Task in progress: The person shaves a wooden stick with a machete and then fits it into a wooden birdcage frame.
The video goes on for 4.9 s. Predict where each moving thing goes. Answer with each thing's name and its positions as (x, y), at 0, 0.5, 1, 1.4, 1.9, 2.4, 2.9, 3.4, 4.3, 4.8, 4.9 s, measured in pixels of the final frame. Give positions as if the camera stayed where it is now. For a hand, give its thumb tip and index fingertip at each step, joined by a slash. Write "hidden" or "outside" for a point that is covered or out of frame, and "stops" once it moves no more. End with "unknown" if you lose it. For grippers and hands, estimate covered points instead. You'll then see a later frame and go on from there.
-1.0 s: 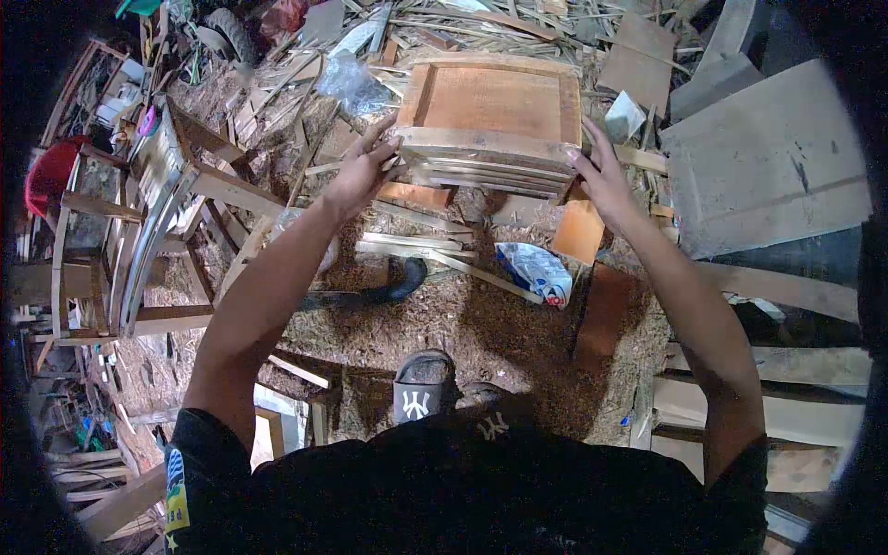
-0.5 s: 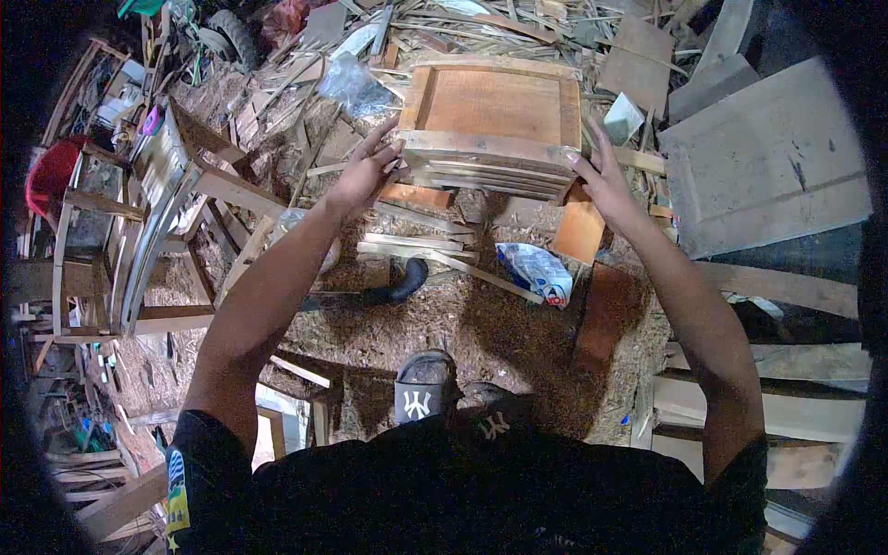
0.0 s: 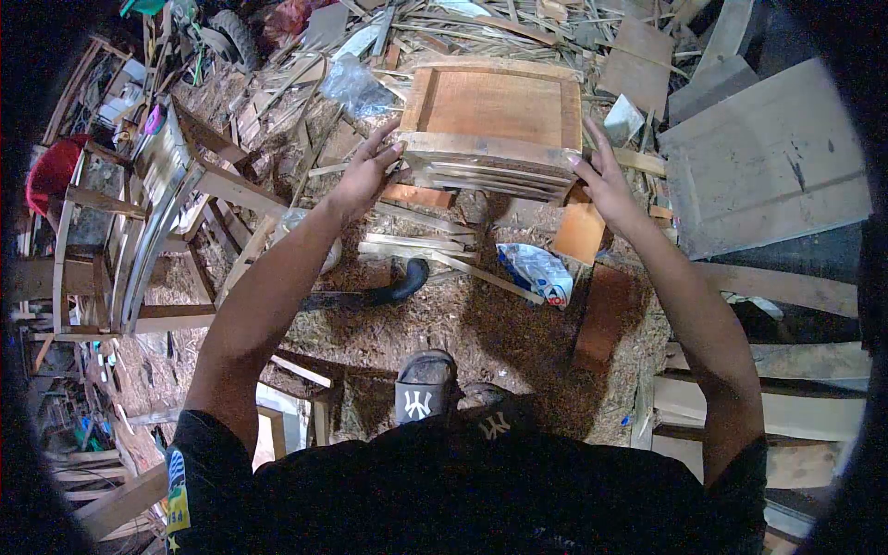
wooden birdcage frame: (490, 128) (491, 128) (491, 128) (492, 89) (489, 66) (486, 67) (488, 150) (488, 158) stops
left hand: (400, 141)/(400, 119) (400, 142)/(400, 118) (400, 142)/(399, 119) (392, 124)/(390, 95) (374, 95)/(373, 78) (370, 78)/(380, 66) (376, 84)/(396, 90) (403, 121)/(401, 108) (407, 128)/(397, 104) (407, 133)/(401, 116) (408, 139)/(397, 116)
right hand: (572, 155)/(586, 114) (571, 155)/(582, 116) (573, 155)/(583, 115) (578, 138)/(594, 90) (581, 130)/(612, 72) (587, 114)/(608, 60) (598, 107)/(584, 111) (595, 124)/(579, 126) (575, 154)/(579, 125) (580, 140)/(568, 134) (578, 142)/(567, 143)

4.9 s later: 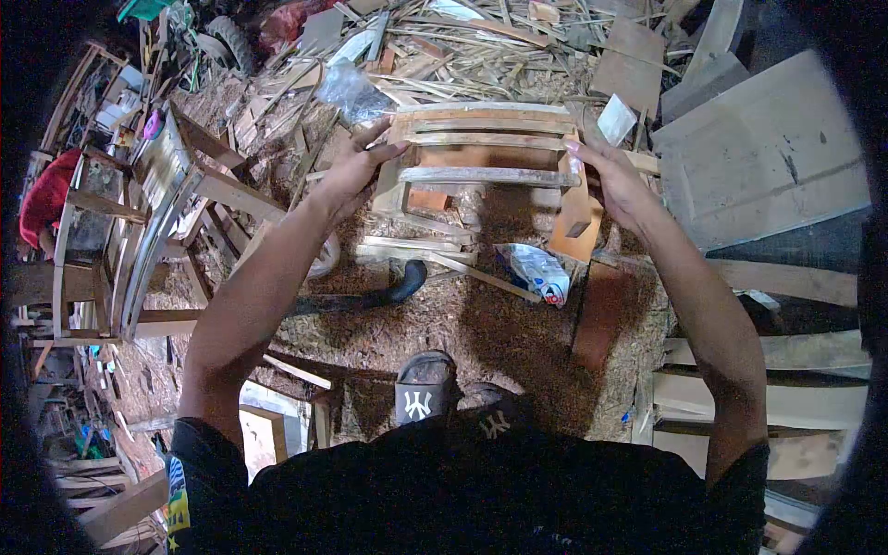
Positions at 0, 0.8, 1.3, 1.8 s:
thin light-orange wooden panel: (579, 226) (579, 226) (577, 231) (587, 243)
left hand: (405, 141)/(393, 119) (395, 148)/(398, 141) (395, 134)/(415, 143) (398, 126)/(419, 140)
right hand: (571, 140)/(560, 142) (595, 212)/(596, 218) (567, 237)/(585, 224) (576, 263)/(587, 226)

